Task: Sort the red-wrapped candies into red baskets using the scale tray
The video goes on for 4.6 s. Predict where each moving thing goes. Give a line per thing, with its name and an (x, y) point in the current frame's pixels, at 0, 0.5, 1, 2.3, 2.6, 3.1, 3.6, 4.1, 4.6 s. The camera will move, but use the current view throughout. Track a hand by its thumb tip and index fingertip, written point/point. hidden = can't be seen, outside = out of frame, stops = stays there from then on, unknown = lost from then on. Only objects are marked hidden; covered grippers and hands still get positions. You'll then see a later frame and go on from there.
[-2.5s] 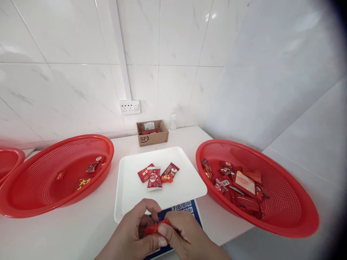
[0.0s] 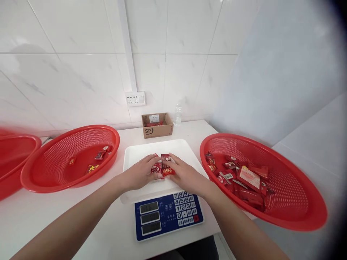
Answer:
red candy packet with yellow lettering: (154, 158) (155, 159) hidden (143, 160) stops
red and white candy packet: (158, 169) (155, 169) (155, 169) (155, 169) (155, 169) (155, 169) (155, 169) (155, 168) (164, 162)
dark red candy packet: (166, 160) (160, 155) (160, 155) (160, 155) (160, 155) (160, 155) (160, 155) (157, 152) (161, 154)
small orange candy with yellow lettering: (168, 171) (164, 163) (164, 163) (164, 163) (164, 163) (164, 163) (164, 163) (162, 162) (165, 152)
red plastic basket: (72, 157) (72, 157) (72, 157) (67, 172) outside outside stops
red plastic basket: (13, 159) (13, 159) (13, 159) (13, 159) (13, 159) (51, 154) (82, 150) (85, 151) (85, 151)
left hand: (163, 175)/(163, 160) (161, 165)/(160, 152) (166, 170)/(167, 162) (35, 172)/(32, 169) (31, 176)/(29, 170) unknown
right hand: (169, 175)/(163, 162) (195, 176)/(191, 164) (205, 180)/(203, 169) unknown

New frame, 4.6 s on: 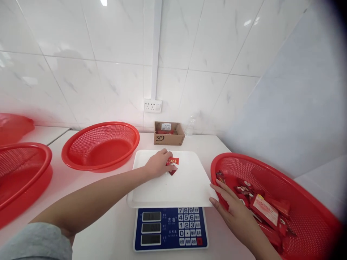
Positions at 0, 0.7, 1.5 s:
red and white candy packet: (172, 170) (170, 179) (170, 179)
dark red candy packet: (169, 162) (173, 167) (167, 147)
small orange candy with yellow lettering: (173, 160) (167, 161) hidden
left hand: (176, 168)/(173, 162) (175, 160)/(173, 159) (176, 149)/(169, 152)

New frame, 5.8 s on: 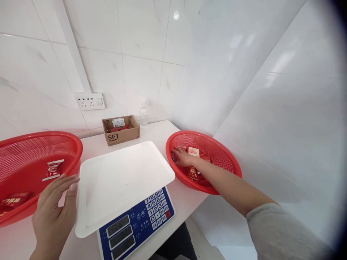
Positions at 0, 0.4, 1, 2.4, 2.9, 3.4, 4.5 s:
red and white candy packet: hidden hidden hidden (121, 179) (123, 176) (115, 171) (113, 172)
dark red candy packet: hidden hidden hidden (140, 171) (142, 167) (142, 169) (115, 196)
right hand: (174, 160)/(173, 153) (176, 157)/(176, 153) (181, 155)/(181, 152) (128, 176)/(135, 176) (132, 171)/(132, 163) (135, 175)/(137, 157) (151, 178)/(148, 175)

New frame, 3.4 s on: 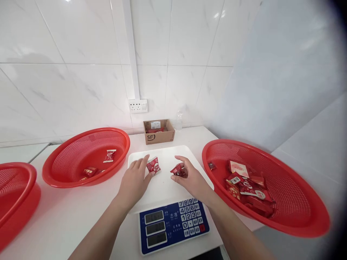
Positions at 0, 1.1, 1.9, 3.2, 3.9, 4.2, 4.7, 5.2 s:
dark red candy packet: (178, 170) (154, 188) (152, 185) stops
red and white candy packet: hidden hidden hidden hidden (233, 164) (214, 155) (174, 168) (174, 168)
left hand: (152, 170)/(150, 156) (153, 183)/(153, 180) (151, 188)/(150, 179) (149, 191)/(148, 182) (149, 192)/(148, 184) (149, 191)/(151, 186) (141, 195)/(143, 189) (149, 195)/(149, 186)
right hand: (173, 175)/(174, 157) (190, 181)/(186, 178) (243, 180)/(231, 166) (249, 164)/(247, 157) (233, 165)/(230, 164) (220, 156)/(211, 147) (223, 164)/(217, 157) unknown

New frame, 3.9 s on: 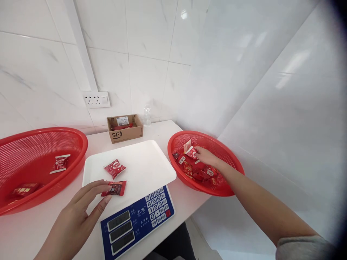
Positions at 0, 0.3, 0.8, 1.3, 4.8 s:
dark red candy packet: (115, 188) (115, 188) (115, 188) (115, 188) (118, 180)
red and white candy packet: (191, 152) (175, 147) (138, 166) stops
left hand: (108, 199)/(108, 190) (106, 199)/(111, 191) (97, 206)/(101, 197) (107, 203)/(110, 192) (118, 179)/(121, 173)
right hand: (192, 154)/(190, 153) (180, 148)/(173, 140) (183, 154)/(179, 148) unknown

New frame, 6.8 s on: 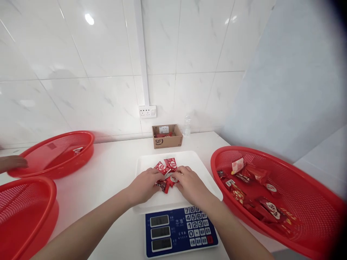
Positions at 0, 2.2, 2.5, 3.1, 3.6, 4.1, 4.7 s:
red and white candy packet: (160, 168) (156, 166) (155, 166) (153, 165) (153, 168) (153, 168) hidden
dark red candy packet: (163, 186) (164, 178) (164, 179) (165, 183) (166, 178) (166, 178) (171, 174)
red and white candy packet: (171, 164) (171, 164) (171, 160) (166, 153) (162, 148) (117, 151) (113, 163)
red candy with round white label: (171, 181) (178, 171) (178, 171) (179, 168) (168, 153) (121, 155) (119, 166)
left hand: (157, 185)/(164, 183) (149, 172)/(146, 157) (177, 179)/(173, 157) (179, 172)/(180, 166) (166, 150)/(163, 148) (125, 150)/(122, 148) (177, 179)/(173, 170)
right hand: (177, 181)/(171, 179) (231, 206)/(225, 194) (231, 206)/(225, 194) unknown

